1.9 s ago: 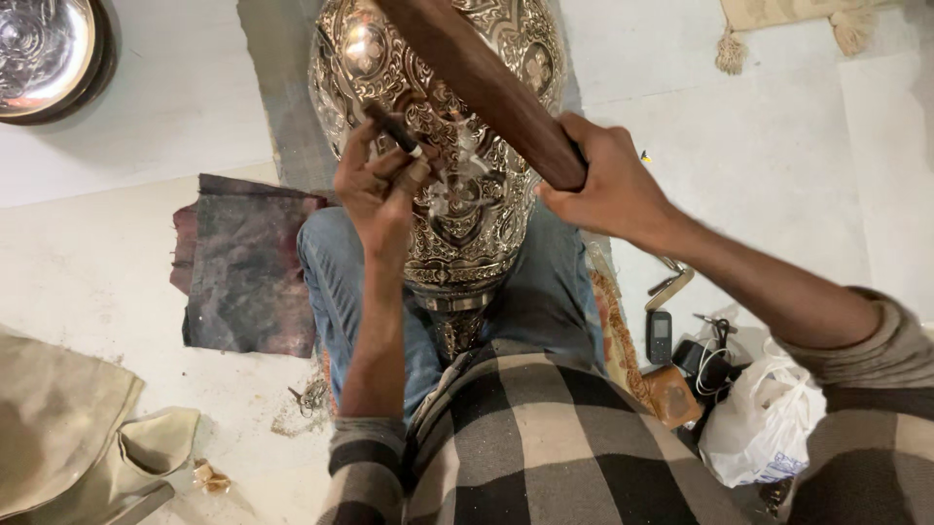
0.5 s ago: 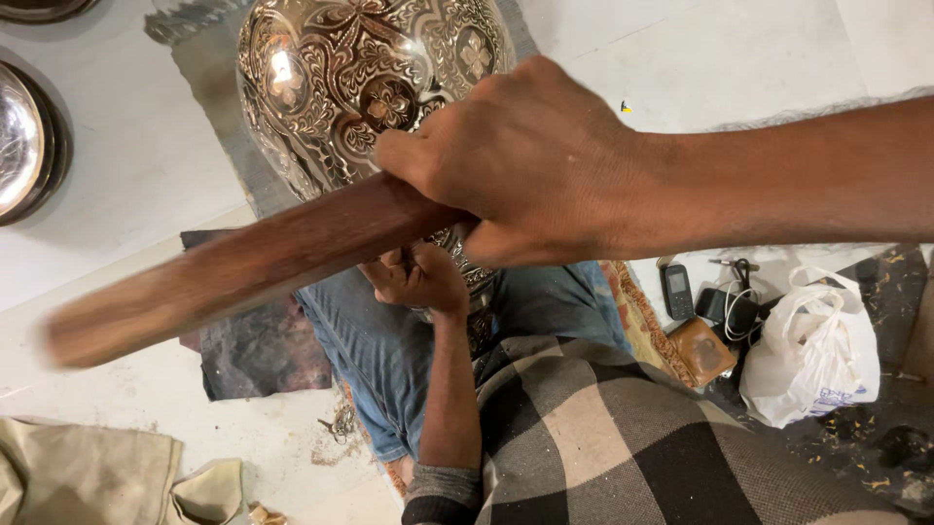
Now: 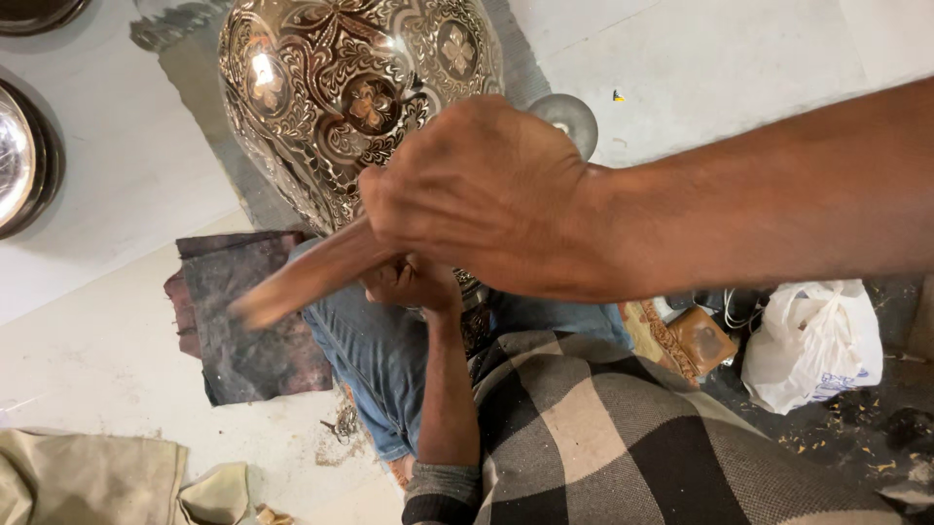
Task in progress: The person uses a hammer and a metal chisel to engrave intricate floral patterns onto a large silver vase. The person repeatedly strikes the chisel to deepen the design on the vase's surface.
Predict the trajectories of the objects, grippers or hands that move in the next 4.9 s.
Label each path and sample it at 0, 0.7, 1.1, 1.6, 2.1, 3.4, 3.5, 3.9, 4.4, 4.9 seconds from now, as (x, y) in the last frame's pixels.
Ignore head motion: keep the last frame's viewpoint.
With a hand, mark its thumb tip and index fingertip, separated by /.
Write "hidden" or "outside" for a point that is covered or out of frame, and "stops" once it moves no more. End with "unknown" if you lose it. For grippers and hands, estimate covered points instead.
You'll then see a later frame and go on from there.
wooden mallet stick: (333, 262) (328, 267) (344, 258) (323, 262) (284, 291) (344, 249) (276, 305) (260, 205) (321, 247) (306, 252)
left hand: (399, 224)/(397, 234) (393, 226)/(397, 241) (396, 226)/(401, 256) (395, 235)/(390, 240) (405, 240)/(406, 250) (403, 225)/(397, 228) (409, 217)/(406, 228) (387, 201)/(357, 203) (409, 230)/(407, 238) (410, 216)/(396, 215)
right hand: (428, 179)/(459, 171) (414, 190)/(458, 177) (403, 187)/(460, 180) (413, 187)/(451, 173) (412, 212)/(418, 194) (453, 181)/(481, 174) (424, 215)/(420, 196) (492, 211)/(445, 160) (454, 185)/(449, 149) (440, 193)/(411, 162)

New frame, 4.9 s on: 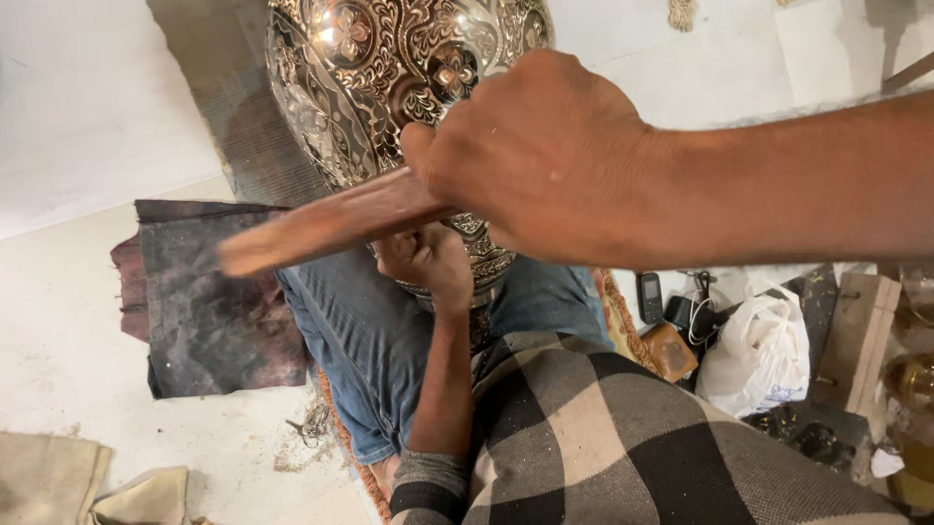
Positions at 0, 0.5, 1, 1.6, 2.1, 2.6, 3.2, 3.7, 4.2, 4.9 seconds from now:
wooden mallet stick: (343, 219) (239, 264) (243, 298) (289, 255) (267, 266) (329, 230) (336, 238) (344, 214) (606, 175) (579, 201)
small metal chisel: hidden hidden hidden hidden hidden hidden hidden hidden (294, 293) (390, 89)
left hand: (420, 205)/(407, 202) (426, 207)/(422, 231) (441, 230)/(436, 250) (434, 230)/(427, 242) (430, 227)/(422, 236) (428, 227)/(419, 230) (422, 224)/(409, 219) (419, 220)/(403, 211) (308, 260)/(291, 253) (389, 111)/(392, 56)
right hand: (495, 175)/(472, 138) (408, 268)/(434, 209) (439, 230)/(431, 207) (407, 194)/(431, 159) (396, 207)/(424, 174) (397, 260)/(419, 180) (470, 198)/(479, 161) (452, 169)/(470, 142) (563, 241)/(569, 238) (538, 273)/(549, 256)

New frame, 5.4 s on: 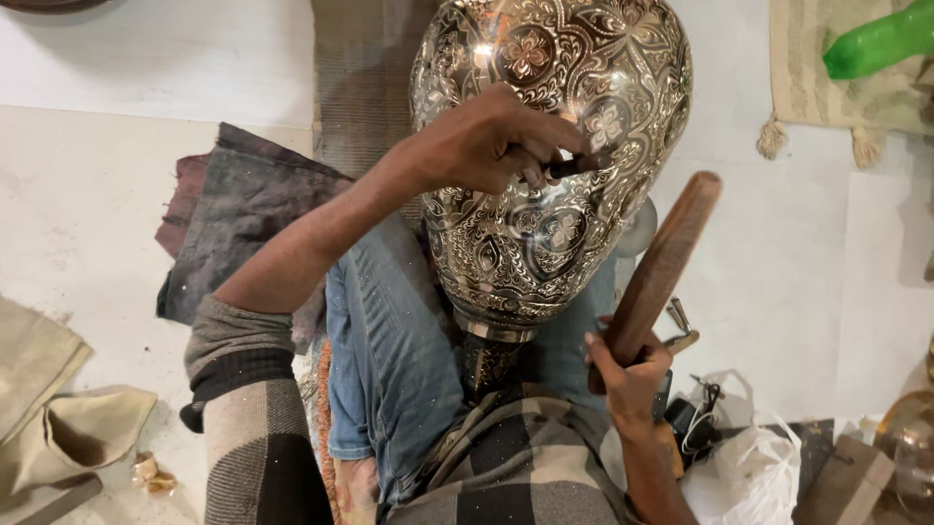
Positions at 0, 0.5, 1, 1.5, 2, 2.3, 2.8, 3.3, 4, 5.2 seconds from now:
wooden mallet stick: (657, 274) (729, 269) (775, 353) (653, 305) (720, 251) (786, 243) (716, 183) (783, 256) (748, 226) (722, 197)
small metal chisel: (572, 166) (590, 200) (593, 235) (586, 246) (609, 198) (605, 196) (605, 201) (609, 207) (609, 212) (604, 185)
left hand: (530, 160)/(585, 149) (552, 187)/(609, 187) (545, 193)/(602, 219) (561, 201)/(595, 236) (555, 181)/(612, 182) (548, 183)/(612, 174) (542, 177)/(609, 180) (558, 183)/(601, 193) (552, 187)/(609, 193) (573, 172)/(613, 176)
right hand: (590, 336)/(601, 324) (620, 315)/(635, 305) (642, 304)/(671, 303) (626, 305)/(626, 319) (615, 303)/(630, 302) (652, 279)/(677, 272) (657, 248)/(670, 256) (659, 262)/(685, 261) (650, 271)/(665, 279) (642, 287)/(657, 285)

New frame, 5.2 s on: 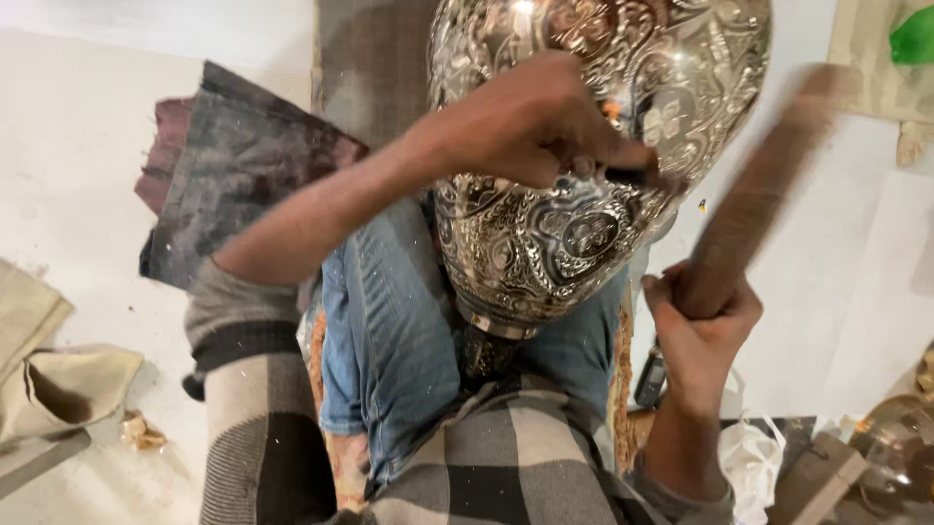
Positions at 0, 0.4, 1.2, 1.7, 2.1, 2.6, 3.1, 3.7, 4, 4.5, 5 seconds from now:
wooden mallet stick: (759, 197) (677, 272) (825, 177) (830, 264) (762, 168) (768, 116) (648, 78) (661, 77) (768, 93) (730, 86) (686, 97)
small metal chisel: (636, 178) (606, 139) (623, 171) (607, 182) (610, 131) (601, 127) (595, 132) (598, 135) (605, 133) (607, 135) (610, 128)
left hand: (603, 158)/(648, 169) (555, 143)/(606, 121) (560, 140)/(610, 153) (556, 153)/(601, 167) (555, 124)/(577, 143) (545, 126)/(570, 137) (543, 126)/(597, 118) (548, 134)/(582, 134) (541, 136)/(589, 131) (546, 127)/(587, 131) (563, 119)/(598, 120)
right hand: (656, 283)/(672, 283) (584, 338)/(599, 318) (687, 257)/(719, 242) (659, 267)/(686, 263) (654, 282)/(681, 250) (707, 209)/(743, 194) (699, 223)/(716, 183) (696, 217)/(717, 177) (708, 190)/(743, 145) (703, 194)/(737, 170) (672, 221)/(693, 188)

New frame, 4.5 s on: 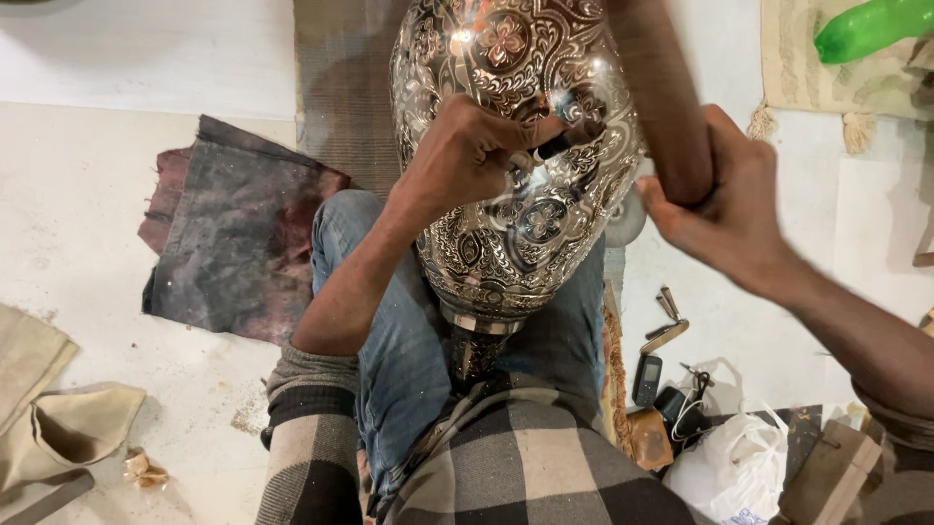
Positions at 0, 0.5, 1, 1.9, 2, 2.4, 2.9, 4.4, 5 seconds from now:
wooden mallet stick: (657, 88) (624, 103) (667, 104) (747, 182) (669, 180) (673, 108) (595, 82) (602, 65) (642, 65)
small metal chisel: (560, 143) (562, 136) (563, 142) (533, 107) (547, 114) (549, 118) (545, 126) (561, 125) (510, 71)
left hand: (506, 142)/(542, 141) (519, 132)/(550, 129) (512, 142)/(558, 129) (525, 142)/(535, 128) (518, 138)/(535, 123) (514, 124)/(548, 101) (516, 131)/(546, 106) (520, 131)/(554, 111) (514, 109)/(527, 104)
right hand: (652, 184)/(677, 160) (630, 213)/(645, 182) (657, 187)/(683, 167) (638, 249)/(643, 238) (605, 271)/(620, 247) (648, 213)/(679, 177) (666, 199)/(675, 162) (669, 198)/(686, 164) (660, 187)/(695, 157)

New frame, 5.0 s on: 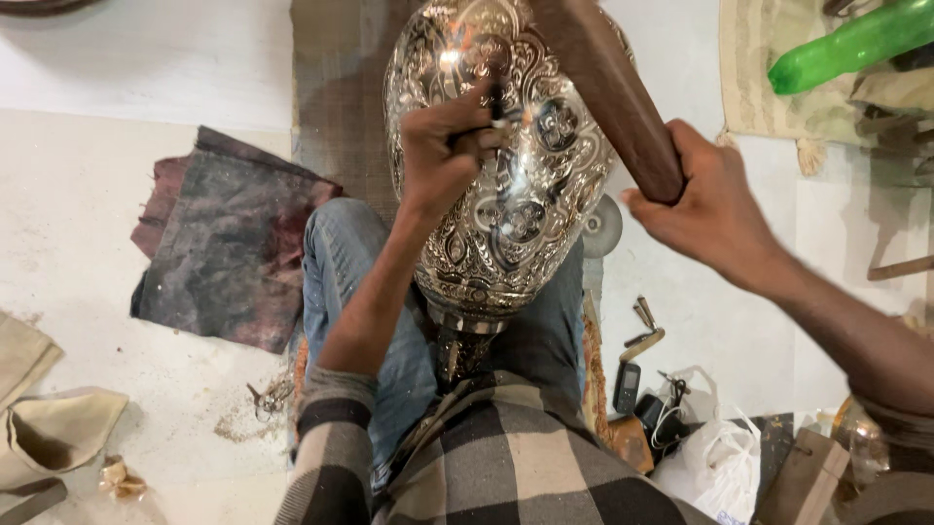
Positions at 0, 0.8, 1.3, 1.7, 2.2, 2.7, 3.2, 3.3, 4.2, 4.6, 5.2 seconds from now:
wooden mallet stick: (613, 88) (618, 34) (492, 83) (490, 57) (505, 78) (523, 61) (555, 52) (535, 60) (571, 64) (700, 89) (599, 102)
small metal chisel: (495, 90) (490, 118) (497, 134) (499, 125) (507, 134) (510, 131) (514, 125) (516, 125) (510, 129) (526, 132) (530, 135)
left hand: (498, 126)/(510, 120) (481, 134)/(482, 98) (489, 144)/(494, 117) (486, 151)/(495, 119) (483, 159)/(496, 114) (494, 146)/(507, 121) (491, 149)/(504, 113) (491, 155)/(502, 118) (490, 137)/(509, 134) (503, 141)/(521, 129) (485, 146)/(522, 129)
right hand: (631, 197)/(662, 170) (611, 122)/(650, 75) (634, 157)/(636, 103) (647, 143)/(647, 98) (648, 163)/(645, 112) (639, 171)/(649, 122) (648, 166)/(657, 126) (651, 172)/(668, 136) (630, 181)/(641, 145) (636, 170)/(654, 144) (647, 211)/(668, 180)

